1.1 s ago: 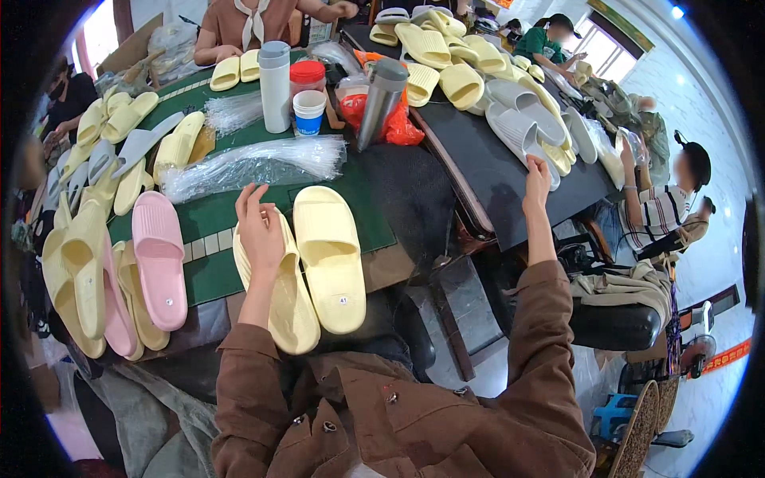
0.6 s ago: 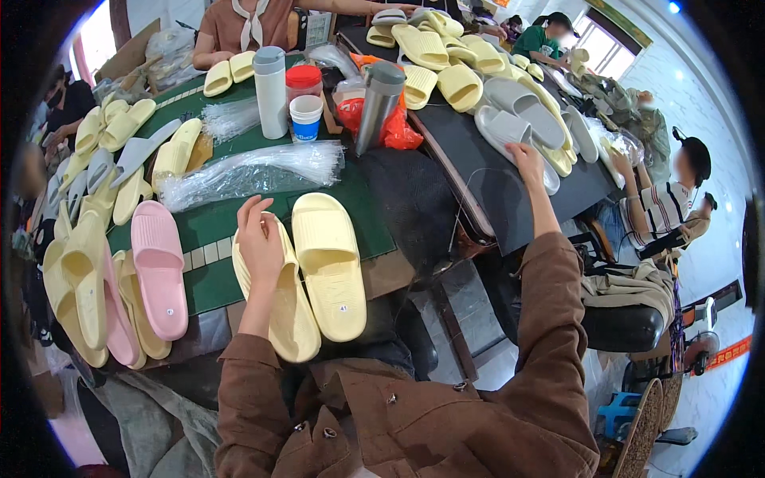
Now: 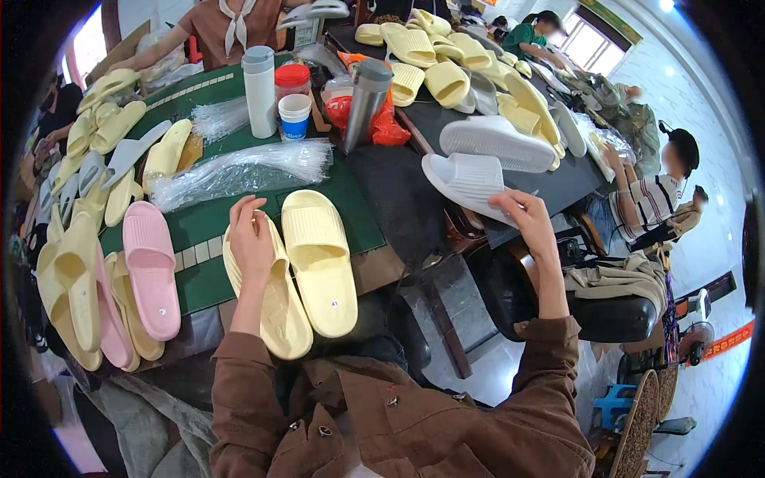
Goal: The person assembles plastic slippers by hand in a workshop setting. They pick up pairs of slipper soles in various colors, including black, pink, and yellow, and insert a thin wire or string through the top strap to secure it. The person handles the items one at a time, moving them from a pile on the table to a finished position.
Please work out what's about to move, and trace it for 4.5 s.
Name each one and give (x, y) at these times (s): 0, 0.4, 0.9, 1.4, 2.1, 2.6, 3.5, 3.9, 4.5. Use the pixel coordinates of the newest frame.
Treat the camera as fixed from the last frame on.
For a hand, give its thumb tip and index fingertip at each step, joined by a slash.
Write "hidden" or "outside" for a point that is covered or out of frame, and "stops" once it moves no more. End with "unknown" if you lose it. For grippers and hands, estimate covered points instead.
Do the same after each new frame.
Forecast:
grey slipper: (473, 186) (478, 185) (485, 194) (529, 144) (508, 127) (486, 171) (474, 173) (478, 181) (469, 185)
grey slipper: (497, 143) (504, 153) (500, 155) (474, 128) (465, 127) (467, 127) (470, 130) (504, 156) (506, 163)
left hand: (258, 213)/(262, 201) (259, 213)/(265, 200) (260, 213)/(264, 202) (260, 214)/(265, 203) (259, 214)/(264, 203) (260, 214)/(265, 202) (260, 214)/(266, 203) (260, 213)/(266, 202) (257, 235)/(261, 213)
right hand: (500, 199)/(492, 206) (498, 195)/(496, 203) (518, 196)/(520, 211) (561, 168)/(551, 178) (540, 139)/(533, 150) (515, 170)/(516, 172) (490, 151)/(490, 143) (493, 156)/(506, 166) (483, 172)/(503, 174)

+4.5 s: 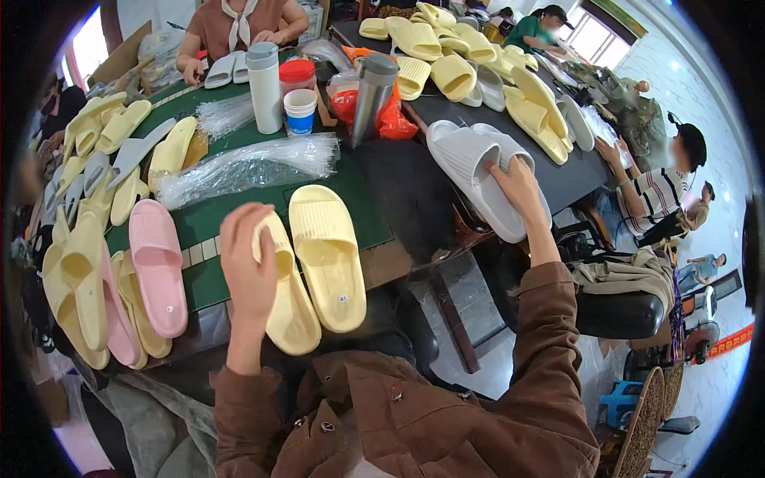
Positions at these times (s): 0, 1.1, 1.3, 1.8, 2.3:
pair of yellow slippers: (304, 268) (298, 266) (272, 269) (147, 255) (139, 254)
left hand: (263, 231)/(266, 209) (324, 265)/(303, 250) (309, 268)/(278, 257) (135, 227)/(135, 234) (128, 236)/(125, 233)

